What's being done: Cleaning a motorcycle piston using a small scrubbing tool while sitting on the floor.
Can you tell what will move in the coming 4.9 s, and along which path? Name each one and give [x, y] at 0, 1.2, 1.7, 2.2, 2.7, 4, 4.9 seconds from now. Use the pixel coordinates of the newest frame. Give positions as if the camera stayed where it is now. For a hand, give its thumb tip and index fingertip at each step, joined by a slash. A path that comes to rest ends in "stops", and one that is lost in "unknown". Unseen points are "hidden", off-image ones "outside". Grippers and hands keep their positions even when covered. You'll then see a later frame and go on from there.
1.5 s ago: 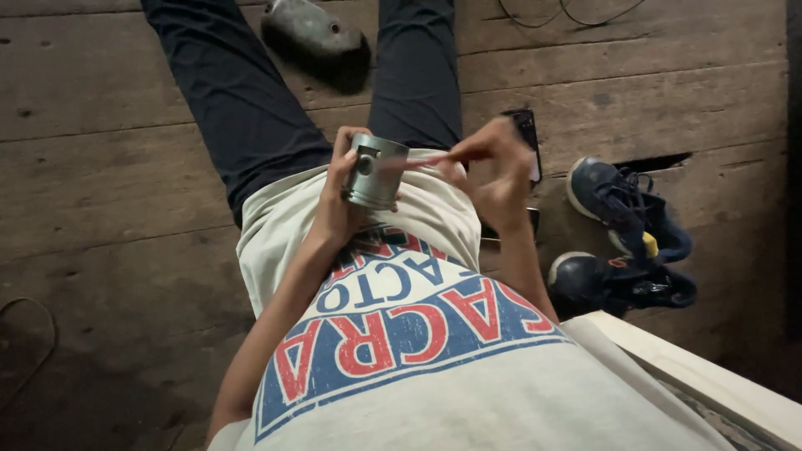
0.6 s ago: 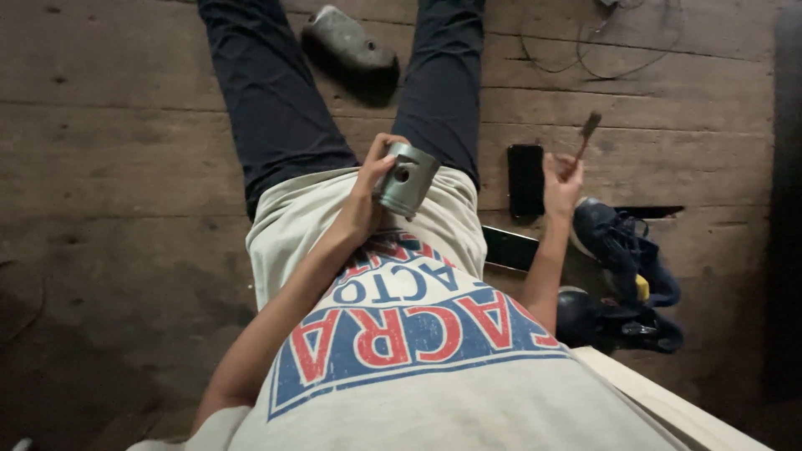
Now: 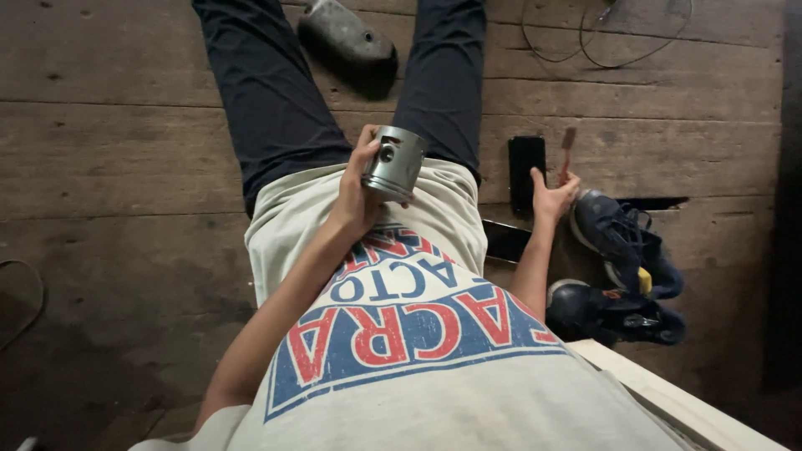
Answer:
pink toothbrush: [565, 157] [436, 166] [459, 157] [433, 164] [441, 141] [444, 148] [438, 149]
left hand: [372, 140]/[390, 134] [387, 139]/[401, 131] [394, 134]/[414, 122] [393, 129]/[410, 122] [394, 138]/[407, 129] [384, 142]/[397, 134] [385, 142]/[399, 128]
right hand: [531, 170]/[565, 173] [445, 155]/[459, 154] [470, 141]/[480, 155] [446, 149]/[460, 157] [455, 135]/[471, 152] [456, 138]/[474, 152] [452, 144]/[468, 155]

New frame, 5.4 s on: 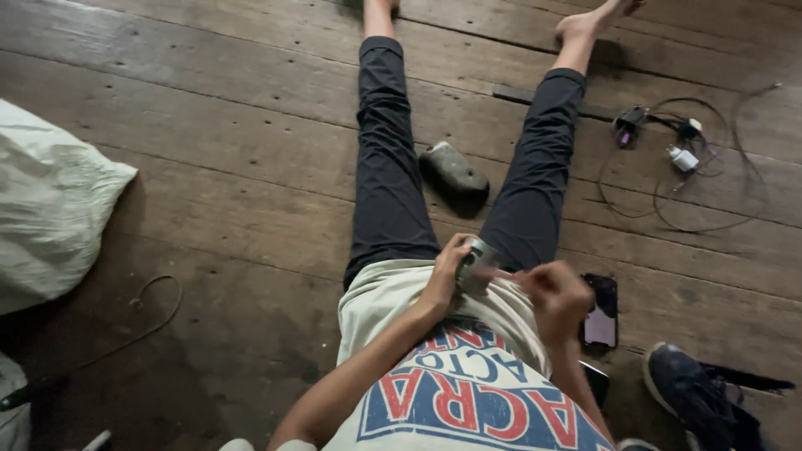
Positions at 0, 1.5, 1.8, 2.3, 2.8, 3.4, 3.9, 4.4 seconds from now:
pink toothbrush: [504, 276] [516, 248] [521, 248] [491, 272] [514, 245] [510, 250] [487, 272] [508, 255]
right hand: [521, 275]/[527, 281] [528, 243]/[546, 256] [536, 239]/[548, 258] [496, 269]/[512, 275] [527, 244]/[539, 255] [525, 247]/[532, 255] [496, 273]/[506, 278] [514, 255]/[525, 262]

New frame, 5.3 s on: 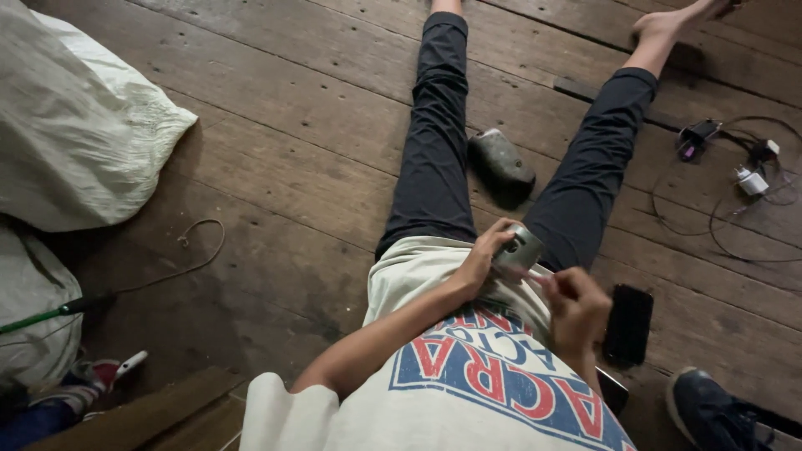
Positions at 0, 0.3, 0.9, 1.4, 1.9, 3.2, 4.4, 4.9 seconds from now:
pink toothbrush: [530, 276] [564, 255] [541, 270] [567, 253] [529, 280] [520, 284] [558, 265] [517, 288]
right hand: [541, 277]/[548, 283] [576, 256]/[579, 270] [553, 270]/[562, 278] [576, 255]/[586, 271] [537, 283]/[550, 286] [538, 280]/[553, 289] [565, 265]/[582, 279] [527, 286]/[547, 293]

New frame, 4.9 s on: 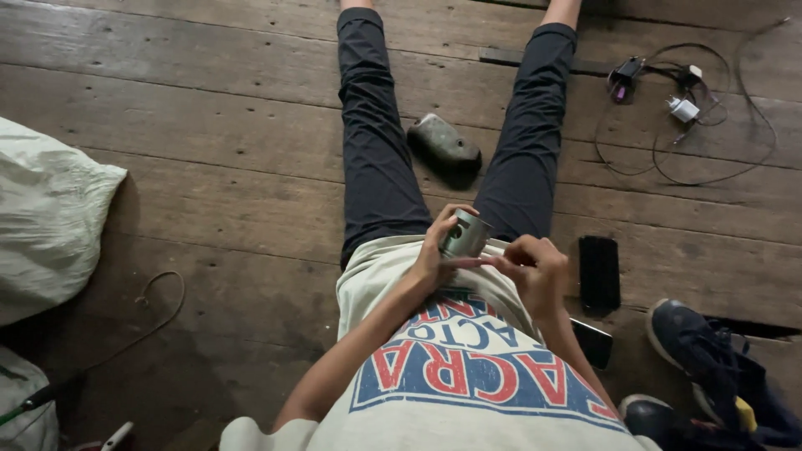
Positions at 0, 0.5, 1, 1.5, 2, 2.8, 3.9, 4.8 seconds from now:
silver metal motorcycle piston: [464, 237] [457, 235] [463, 233] [456, 233] [472, 253] [481, 239] [471, 230] [464, 236]
pink toothbrush: [476, 262] [508, 235] [476, 255] [508, 223] [493, 287] [563, 232] [501, 264] [531, 242]
left hand: [458, 219]/[473, 212] [451, 219]/[471, 208] [454, 213]/[471, 207] [440, 209]/[465, 199] [456, 237]/[483, 220] [470, 218]/[495, 203] [462, 206]/[485, 185] [446, 215]/[473, 199]
right hand: [484, 258]/[505, 260] [514, 233]/[528, 243] [484, 254]/[503, 264] [516, 218]/[538, 231] [505, 279]/[524, 278] [586, 234]/[593, 234] [505, 257]/[526, 257] [541, 240]/[562, 242]

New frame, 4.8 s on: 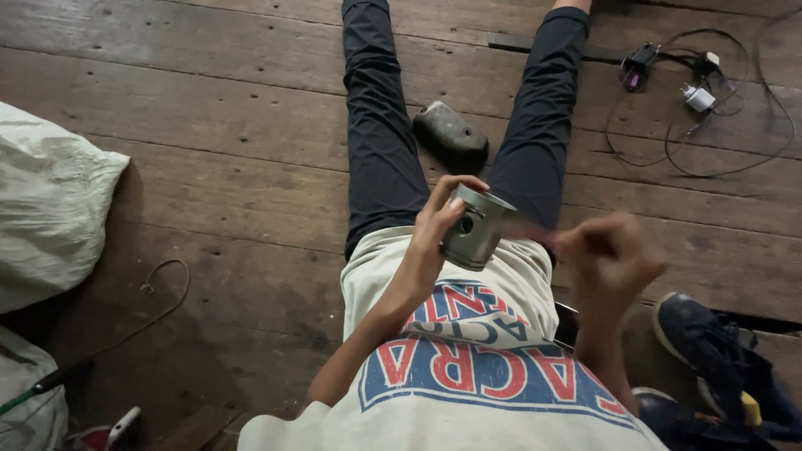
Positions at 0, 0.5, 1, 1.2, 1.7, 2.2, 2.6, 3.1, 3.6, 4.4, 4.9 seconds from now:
pink toothbrush: [543, 234] [510, 270] [545, 243] [509, 274] [555, 230] [505, 263] [540, 236] [537, 224] [495, 266] [537, 234] [516, 253]
right hand: [553, 232]/[575, 234] [537, 288]/[537, 271] [581, 262]/[577, 257] [548, 286]/[544, 279] [577, 255]/[588, 243] [537, 277]/[532, 264] [567, 252]/[560, 244] [567, 248]/[567, 234] [518, 274]/[518, 264] [565, 256]/[555, 240] [548, 265]/[530, 245]

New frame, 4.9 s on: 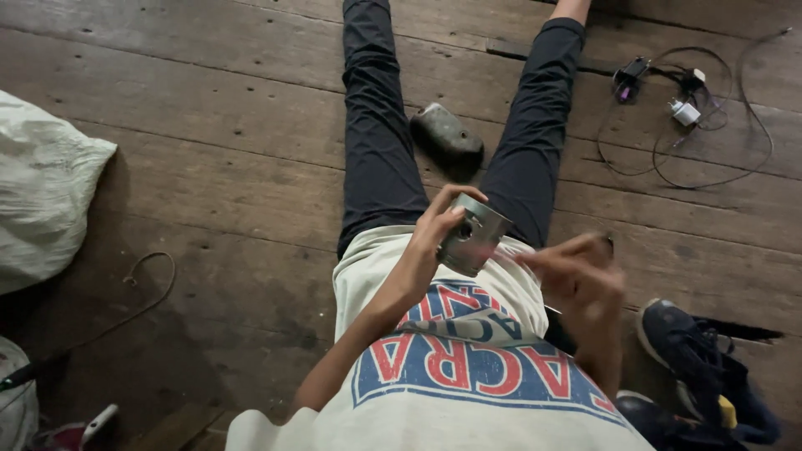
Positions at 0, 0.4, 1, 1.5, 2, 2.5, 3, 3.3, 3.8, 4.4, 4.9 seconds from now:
pink toothbrush: [514, 257] [535, 237] [521, 248] [488, 267] [536, 233] [504, 258] [524, 237] [494, 260] [537, 230] [523, 239] [498, 248]
right hand: [545, 270]/[528, 250] [561, 249]/[556, 236] [569, 256]/[532, 255] [515, 278]/[513, 265] [562, 249]/[558, 235] [533, 273]/[524, 256] [555, 251]/[541, 245] [523, 266]/[515, 260] [556, 243]/[556, 231] [563, 248]/[545, 239] [530, 261]/[522, 249]

